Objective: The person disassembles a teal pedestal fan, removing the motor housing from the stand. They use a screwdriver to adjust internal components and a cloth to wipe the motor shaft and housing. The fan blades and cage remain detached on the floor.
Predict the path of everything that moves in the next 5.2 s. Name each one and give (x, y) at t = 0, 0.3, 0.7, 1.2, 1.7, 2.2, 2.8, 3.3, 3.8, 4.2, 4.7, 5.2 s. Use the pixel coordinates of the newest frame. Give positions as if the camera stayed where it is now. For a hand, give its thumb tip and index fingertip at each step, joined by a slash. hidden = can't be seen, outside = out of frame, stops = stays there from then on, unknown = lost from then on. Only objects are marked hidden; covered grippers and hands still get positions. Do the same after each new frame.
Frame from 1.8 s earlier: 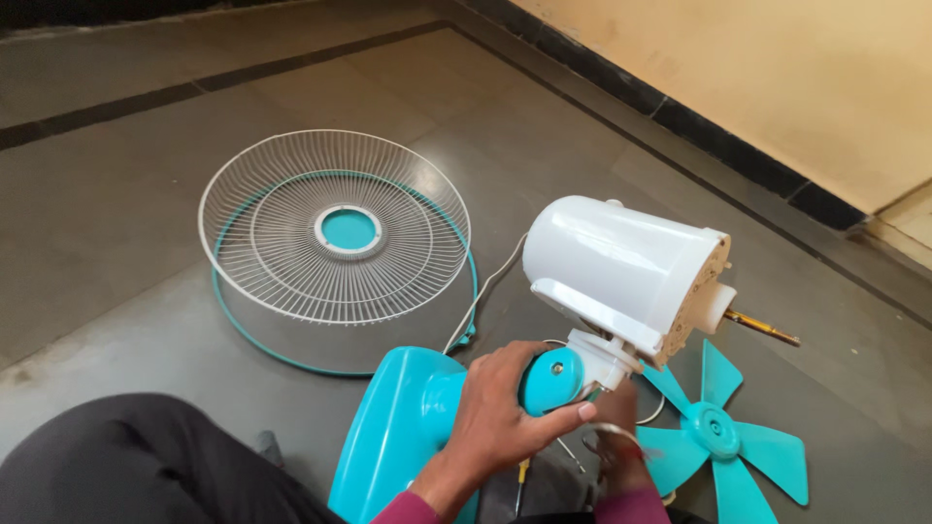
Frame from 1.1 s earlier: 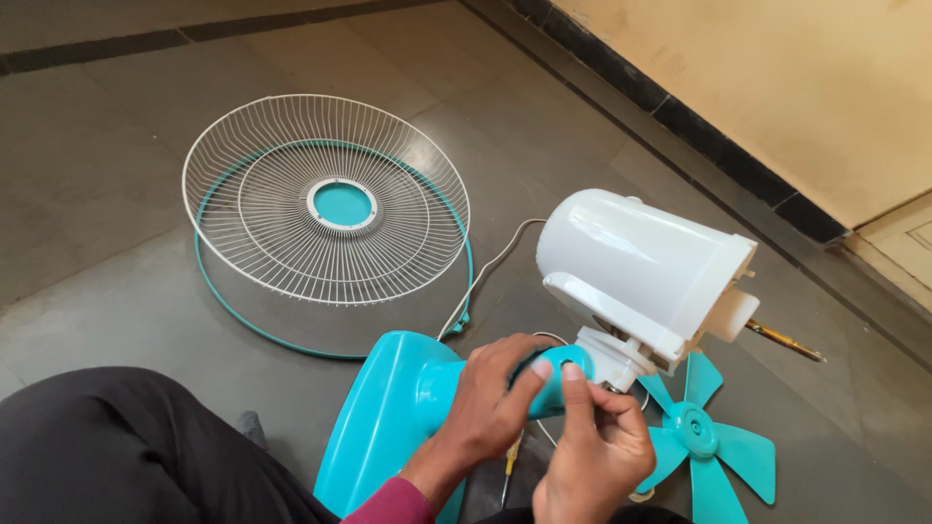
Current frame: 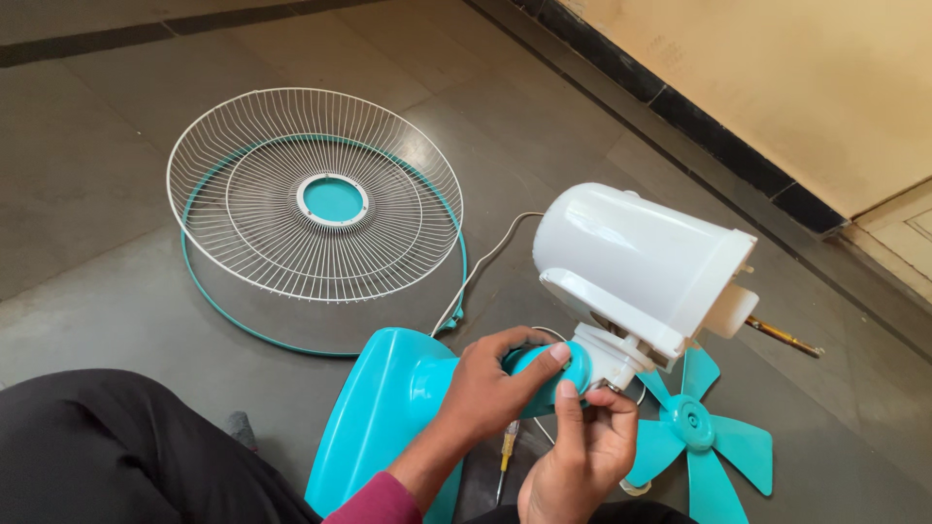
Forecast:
teal fan stand with white motor housing: (585, 344) (579, 338) (570, 334) (541, 318) (524, 319) (525, 331) (498, 324) (496, 310) stops
yellow screwdriver with red cap: (507, 448) (507, 448) (507, 448) (507, 448) (513, 433) (518, 423) (624, 388) (616, 392) (610, 402) (610, 400) (609, 402) (588, 405)
left hand: (562, 356)/(554, 348) (559, 355)/(548, 352) (551, 347)/(543, 349) (521, 336)/(525, 348) (497, 328)/(509, 334) (501, 337)/(513, 339) (481, 339)/(489, 328) (489, 349)/(498, 322) stops
right hand: (567, 388)/(596, 394) (556, 387)/(600, 359) (545, 386)/(582, 359) (547, 392)/(564, 350) (523, 387)/(534, 359) (511, 434)/(527, 413) (648, 393)/(668, 383) (632, 400)/(649, 382) (630, 410)/(664, 425) (628, 418)/(667, 444) (628, 419)/(665, 445) (620, 403)/(602, 409)

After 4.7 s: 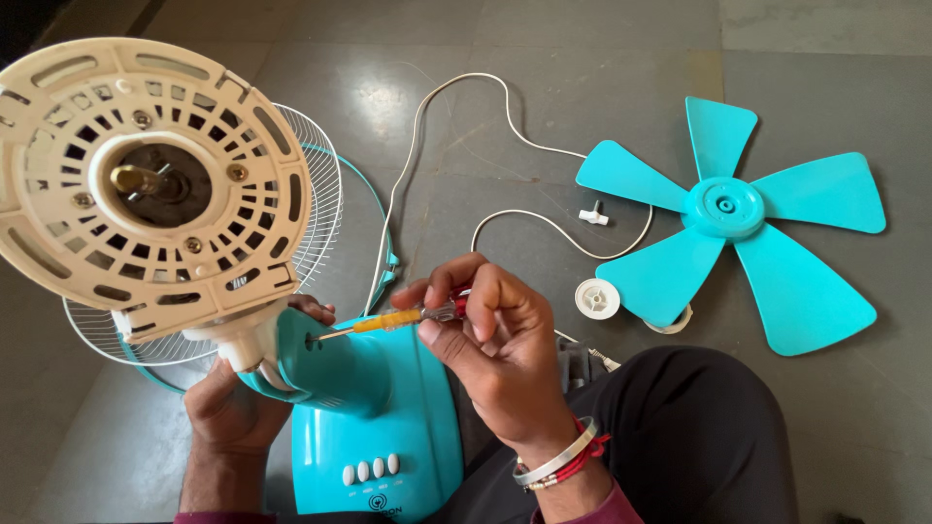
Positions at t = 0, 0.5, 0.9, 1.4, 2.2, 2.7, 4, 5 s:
teal fan stand with white motor housing: (236, 303) (234, 300) (242, 290) (268, 283) (255, 289) (253, 286) (268, 288) (251, 296)
yellow screwdriver with red cap: (402, 317) (396, 330) (386, 330) (361, 331) (400, 318) (365, 325) (354, 315) (259, 346)
left hand: (229, 353)/(294, 292) (222, 351)/(293, 293) (220, 340)/(295, 286) (241, 333)/(295, 283) (225, 333)/(279, 316) (228, 329)/(281, 318) (237, 327)/(282, 307) (214, 333)/(270, 316)
right hand: (423, 329)/(482, 336) (405, 314)/(419, 322) (396, 325)/(422, 318) (394, 316)/(396, 318) (416, 311)/(440, 331) (389, 319)/(393, 318) (377, 309)/(399, 326) (311, 336)/(301, 331)

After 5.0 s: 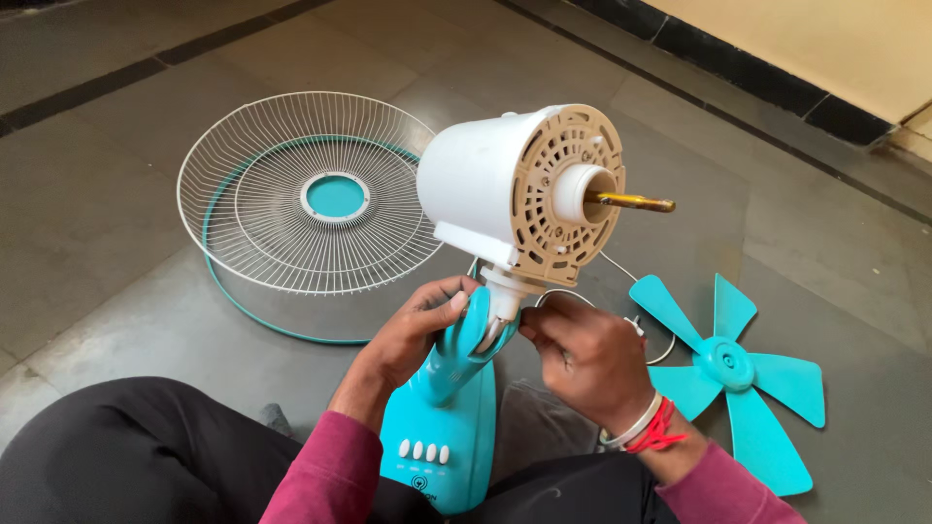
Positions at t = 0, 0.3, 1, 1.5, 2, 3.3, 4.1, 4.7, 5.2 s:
teal fan stand with white motor housing: (495, 284) (495, 282) (498, 286) (504, 282) (495, 279) (486, 287) (502, 287) (488, 261) (508, 315)
yellow screwdriver with red cap: (524, 323) (537, 366) (556, 434) (556, 449) (562, 395) (546, 347) (558, 344) (581, 262) (613, 148)
left hand: (465, 297)/(487, 302) (467, 295)/(485, 304) (451, 282)/(485, 300) (471, 315)/(469, 307) (462, 292)/(468, 289) (458, 299)/(485, 302) (467, 301)/(490, 297) (542, 302)/(506, 252) (501, 302)/(500, 275)
right hand: (536, 331)/(531, 325) (523, 335)/(528, 352) (544, 455)/(535, 400) (551, 470)/(528, 414) (554, 413)/(562, 385) (553, 351)/(536, 349) (541, 351)/(551, 357) (545, 195)/(530, 176) (589, 160)/(542, 115)

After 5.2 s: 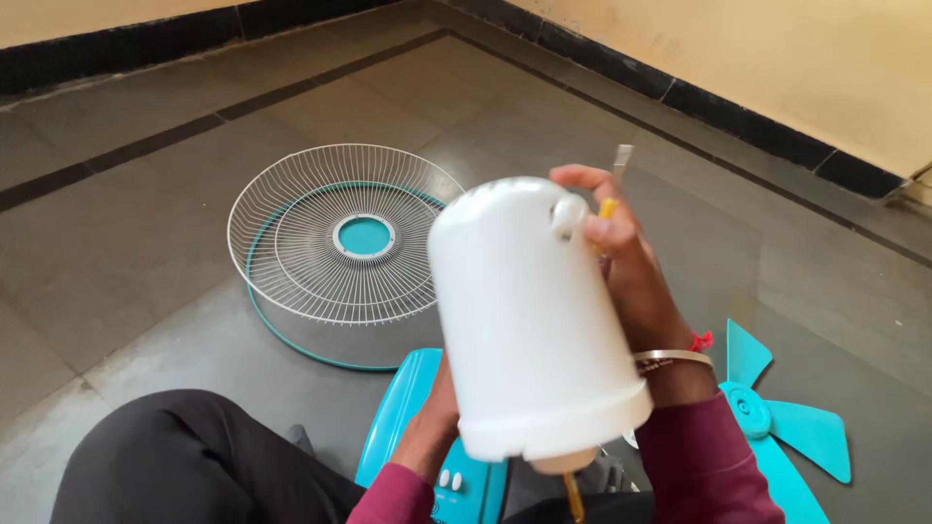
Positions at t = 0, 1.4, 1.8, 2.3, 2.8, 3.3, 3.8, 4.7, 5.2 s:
teal fan stand with white motor housing: (517, 357) (530, 322) (523, 325) (518, 326) (539, 325) (541, 312) stops
yellow screwdriver with red cap: (607, 211) (612, 174) (625, 183) (637, 195) (624, 218) (623, 160) stops
left hand: (511, 345)/(511, 319) (502, 337)/(513, 311) (493, 315)/(514, 319) (480, 296)/(516, 328) (510, 319)/(531, 306) (513, 328)/(532, 301) (502, 327)/(526, 312) (502, 329)/(510, 281) (499, 334)/(526, 296)
right hand: (586, 222)/(547, 181) (615, 182)/(575, 188) (627, 190)/(572, 195) (627, 206)/(574, 205) (601, 243)/(567, 236) (588, 168)/(590, 186) (590, 163)/(599, 176) (600, 168)/(591, 147) (601, 156)/(598, 154)

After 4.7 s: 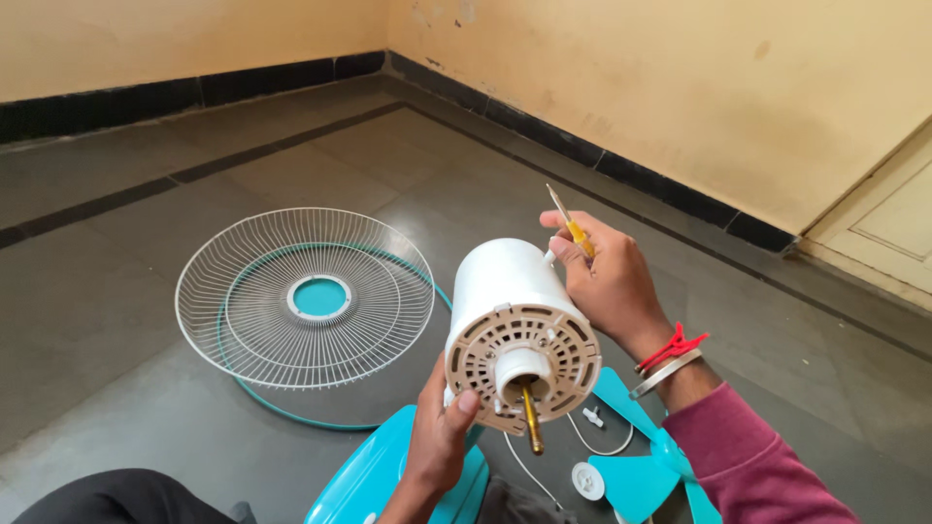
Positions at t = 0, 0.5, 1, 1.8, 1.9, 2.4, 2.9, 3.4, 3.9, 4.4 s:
teal fan stand with white motor housing: (502, 371) (501, 369) (487, 380) (465, 385) (469, 387) (481, 380) (442, 365) (485, 378) (489, 372) (486, 379)
yellow screwdriver with red cap: (578, 236) (582, 236) (572, 269) (579, 250) (577, 248) (561, 313) (547, 370) (584, 441) (586, 407) (564, 434)
left hand: (470, 390)/(476, 339) (468, 395)/(491, 354) (491, 425)/(486, 386) (430, 399)/(467, 382) (429, 406)/(471, 385) (436, 408)/(473, 375) (392, 414)/(428, 380) (467, 446)/(479, 394) (500, 413)/(485, 379) (500, 416)/(477, 378)
right hand: (559, 240)/(551, 221) (560, 233)/(558, 229) (550, 257)/(549, 248) (554, 244)/(573, 262) (549, 241)/(570, 259) (569, 382)/(540, 383) (531, 366)/(514, 338) (538, 484)/(591, 354) (527, 407)/(550, 358) (524, 420)/(536, 410)

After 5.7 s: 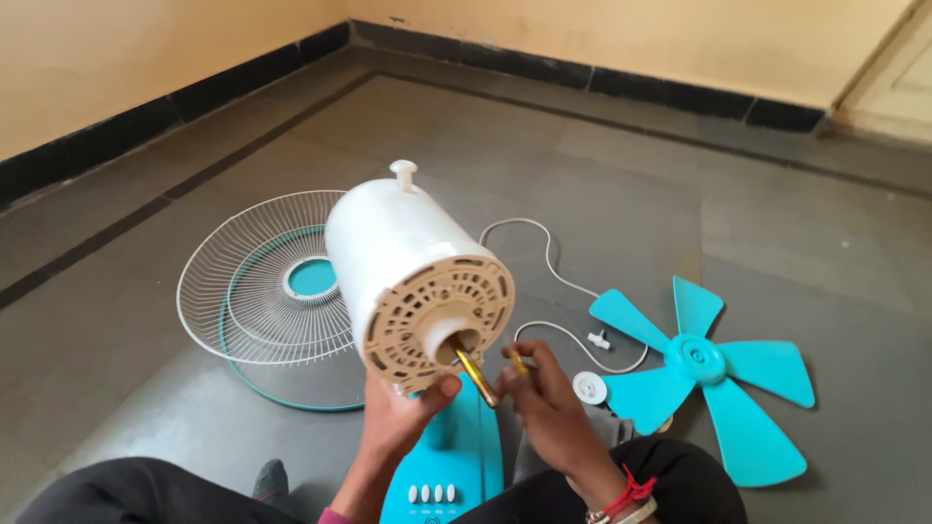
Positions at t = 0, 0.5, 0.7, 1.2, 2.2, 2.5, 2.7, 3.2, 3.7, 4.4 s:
teal fan stand with white motor housing: (422, 327) (392, 333) (394, 335) (378, 341) (348, 337) (350, 325) (375, 325) (418, 334) (436, 326) (427, 323)
yellow screwdriver with red cap: (518, 364) (490, 364) (494, 358) (512, 359) (488, 357) (492, 365) (496, 371) (510, 360) (517, 358) (507, 350)
left hand: (452, 382)/(429, 332) (397, 385)/(396, 346) (392, 403)/(399, 349) (387, 394)/(394, 362) (364, 401)/(372, 368) (368, 386)/(382, 346) (397, 374)/(414, 323) (430, 371)/(421, 320) (461, 377)/(416, 311) (442, 360)/(424, 307)
right hand: (507, 367)/(501, 353) (505, 384)/(488, 358) (512, 371)/(482, 353) (521, 372)/(488, 347) (501, 369)/(495, 357) (505, 371)/(501, 364) (508, 375)/(506, 369) (528, 377)/(513, 358) (529, 377)/(509, 354) (519, 362)/(517, 344)

